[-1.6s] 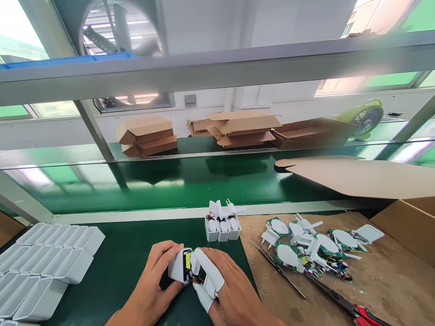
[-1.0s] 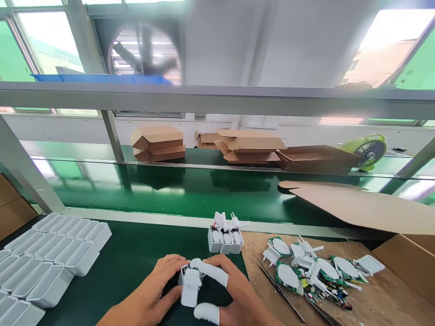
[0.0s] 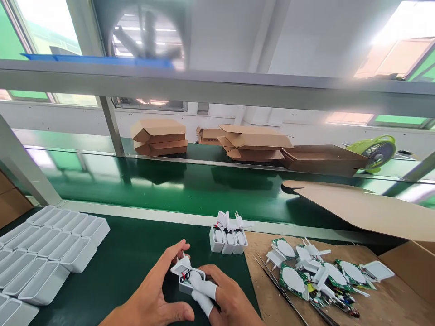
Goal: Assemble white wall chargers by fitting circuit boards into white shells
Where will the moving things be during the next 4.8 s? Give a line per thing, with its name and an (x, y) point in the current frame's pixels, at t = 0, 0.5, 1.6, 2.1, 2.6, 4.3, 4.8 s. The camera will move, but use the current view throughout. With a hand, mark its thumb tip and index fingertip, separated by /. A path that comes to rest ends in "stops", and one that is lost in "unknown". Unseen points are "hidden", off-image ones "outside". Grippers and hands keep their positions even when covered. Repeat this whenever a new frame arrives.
white charger shell: (190, 283) (207, 288) (202, 298) (206, 310) (202, 296) (180, 218) (180, 218)
circuit board with white plug cap: (190, 275) (192, 279) hidden hidden (195, 257) hidden hidden
white charger shell: (44, 283) (44, 283) (44, 283) (44, 283) (44, 283) (44, 283) (114, 267)
left hand: (185, 318)/(183, 244) (184, 286)/(189, 264) (186, 297)/(175, 246) (186, 293)/(179, 252) (183, 285)/(183, 248) (173, 240)/(165, 207) unknown
right hand: (202, 296)/(187, 287) (206, 299)/(188, 282) (202, 271)/(193, 270) (203, 275)/(191, 274) (193, 286)/(191, 279) (218, 206)/(220, 193) (238, 212)/(237, 196)

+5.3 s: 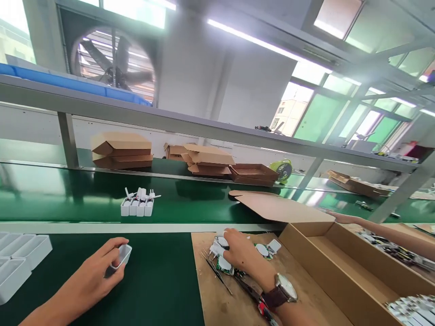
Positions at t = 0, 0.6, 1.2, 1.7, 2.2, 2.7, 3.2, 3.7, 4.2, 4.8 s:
white charger shell: (122, 257) (126, 262) (128, 263) (128, 263) (130, 263) (132, 269) (133, 270) (132, 270) (133, 272) (143, 269)
circuit board with white plug cap: (222, 243) (186, 248) (146, 254) (146, 257) (146, 254) (147, 257) (148, 255) (148, 256) (147, 257) (143, 258)
left hand: (123, 262)/(113, 275) (127, 270)/(132, 253) (128, 275)/(134, 241) (131, 276)/(134, 240) (130, 270)/(136, 240) (128, 272)/(140, 246) (129, 275)/(140, 246) (129, 275)/(140, 246) (130, 275)/(141, 247) (133, 279)/(144, 245)

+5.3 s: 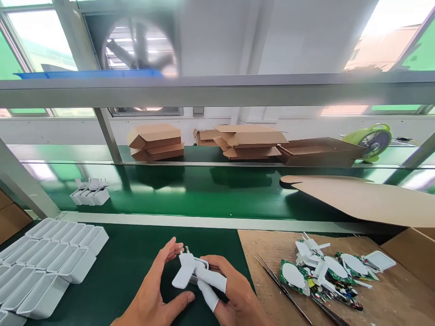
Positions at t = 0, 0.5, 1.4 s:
left hand: (183, 285)/(174, 240) (192, 295)/(175, 244) (181, 280)/(185, 264)
right hand: (208, 285)/(190, 274) (210, 294)/(193, 288) (205, 291)/(191, 284)

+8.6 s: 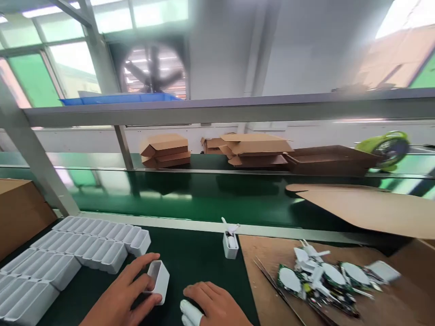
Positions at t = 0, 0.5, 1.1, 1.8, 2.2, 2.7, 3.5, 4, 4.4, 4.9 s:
white charger shell: (158, 281) (186, 275) (180, 263) (179, 263) (181, 280) (181, 272) (181, 273) (180, 273) (188, 274) (196, 274)
circuit board with white plug cap: (290, 280) (295, 291) (193, 292) (196, 290) (207, 255) (194, 268) (192, 269) (191, 269) (190, 269) (193, 267)
left hand: (153, 290)/(149, 297) (186, 285)/(188, 250) (176, 276)/(182, 241) (173, 280)/(178, 238) (188, 305)/(181, 243) (182, 279)/(189, 251) (182, 278)/(191, 251) (181, 278)/(192, 250) (190, 293)/(197, 256) (187, 290)/(181, 241)
right hand: (195, 304)/(184, 300) (324, 317)/(302, 305) (203, 277)/(198, 274) (218, 307)/(196, 276) (219, 271)/(210, 252) (208, 291)/(197, 258) (211, 295)/(195, 254) (210, 293)/(195, 253) (200, 295)/(192, 263) (208, 286)/(191, 273)

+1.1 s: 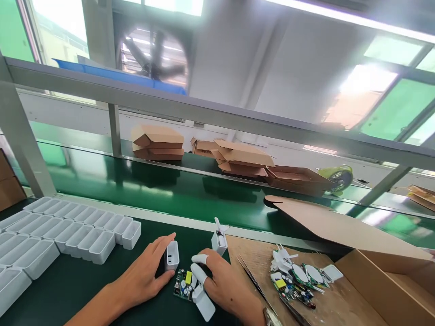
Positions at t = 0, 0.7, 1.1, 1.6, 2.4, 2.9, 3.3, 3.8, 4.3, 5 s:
white charger shell: (172, 256) (171, 256) (172, 273) (173, 265) (174, 266) (174, 266) (183, 267) (189, 268) (186, 267) (185, 266)
circuit board with white plug cap: (186, 284) (187, 282) (202, 251) (191, 262) (190, 263) (189, 263) (189, 263) (189, 261) (187, 262) (185, 261)
left hand: (166, 269)/(175, 236) (163, 272)/(173, 232) (177, 295)/(174, 238) (172, 271)/(182, 246) (173, 270)/(186, 245) (172, 271)/(188, 245) (182, 285)/(190, 251) (179, 282)/(176, 235) (185, 281)/(174, 230) (176, 263)/(172, 270)
right hand: (196, 270)/(189, 267) (204, 297)/(186, 269) (210, 265)/(204, 248) (197, 283)/(195, 252) (202, 286)/(194, 249) (201, 285)/(193, 248) (193, 287)/(190, 257) (199, 278)/(186, 267) (197, 280)/(184, 271) (194, 278)/(184, 265)

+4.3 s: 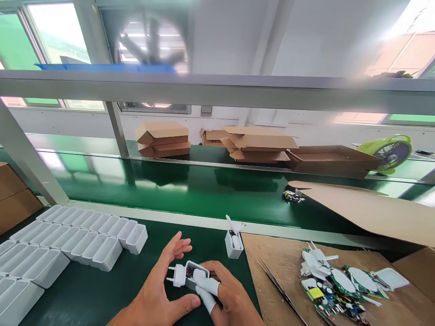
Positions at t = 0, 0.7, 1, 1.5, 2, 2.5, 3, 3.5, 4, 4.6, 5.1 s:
circuit board with white plug cap: (195, 273) (192, 272) (192, 272) (197, 273) (192, 275) (195, 255) (192, 256) (203, 248) (207, 246) (205, 246) (209, 251)
left hand: (195, 295)/(178, 236) (183, 274)/(178, 282) (182, 274)/(178, 283) (189, 292)/(181, 247) (186, 284)/(184, 261) (191, 299)/(185, 254) (187, 297)/(187, 257) (188, 288)/(191, 294) (186, 288)/(188, 286) (186, 286)/(194, 293) (183, 281)/(188, 254)
right hand: (210, 292)/(193, 283) (206, 290)/(192, 276) (205, 291)/(192, 277) (209, 294)/(193, 285) (205, 294)/(192, 282) (202, 273)/(190, 278) (201, 274)/(190, 279) (210, 271)/(197, 265) (212, 270)/(199, 261) (210, 270)/(199, 264) (197, 281)/(198, 260)

